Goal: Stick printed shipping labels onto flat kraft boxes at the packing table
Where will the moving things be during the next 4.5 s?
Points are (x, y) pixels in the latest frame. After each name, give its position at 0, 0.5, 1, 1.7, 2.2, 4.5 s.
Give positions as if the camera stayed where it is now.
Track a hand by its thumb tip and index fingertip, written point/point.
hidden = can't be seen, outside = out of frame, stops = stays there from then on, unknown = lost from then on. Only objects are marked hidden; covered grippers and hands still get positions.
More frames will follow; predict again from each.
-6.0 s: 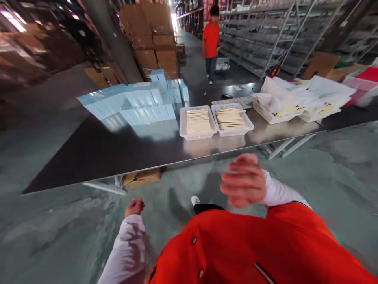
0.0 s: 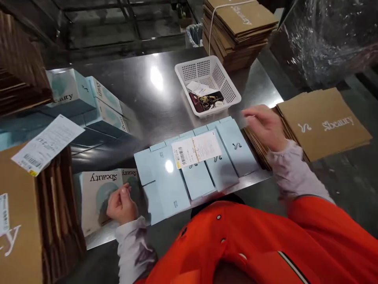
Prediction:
white printed shipping label: (197, 148) (192, 152) (198, 142) outside (370, 191) outside
light blue Sbeauty product box: (237, 147) (237, 147) (237, 147) (237, 147) (254, 134) (240, 143)
left hand: (122, 190)/(126, 180) (210, 209)/(208, 196) (200, 152)/(185, 153) (364, 188)/(353, 181) (276, 155)/(269, 144) unknown
right hand: (242, 124)/(237, 118) (206, 154)/(200, 136) (319, 191)/(308, 185) outside/(372, 205) outside/(363, 189) outside

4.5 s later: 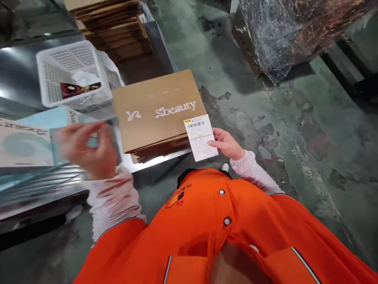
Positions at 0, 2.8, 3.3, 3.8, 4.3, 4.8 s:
white printed shipping label: (201, 137) (40, 50) (59, 45) (84, 37) (155, 112) (156, 114)
white pen with black cap: hidden hidden hidden hidden (116, 88) (135, 114)

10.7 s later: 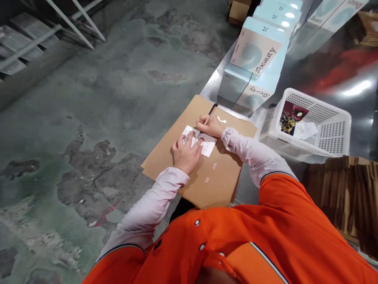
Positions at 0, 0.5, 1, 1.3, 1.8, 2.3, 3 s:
white printed shipping label: (199, 140) (196, 141) (198, 147) (234, 154) (287, 151) (278, 186) outside
white pen with black cap: (209, 118) (213, 126) (209, 155) (273, 142) hidden hidden hidden
left hand: (200, 147)/(202, 140) (198, 146)/(193, 135) (201, 148)/(191, 132) (239, 154)/(232, 145) (298, 151)/(275, 142) (285, 185)/(268, 176) outside
right hand: (198, 124)/(206, 127) (206, 132)/(203, 126) (203, 154)/(205, 143) (272, 133)/(271, 125) (305, 136)/(293, 132) (299, 207)/(293, 178) outside

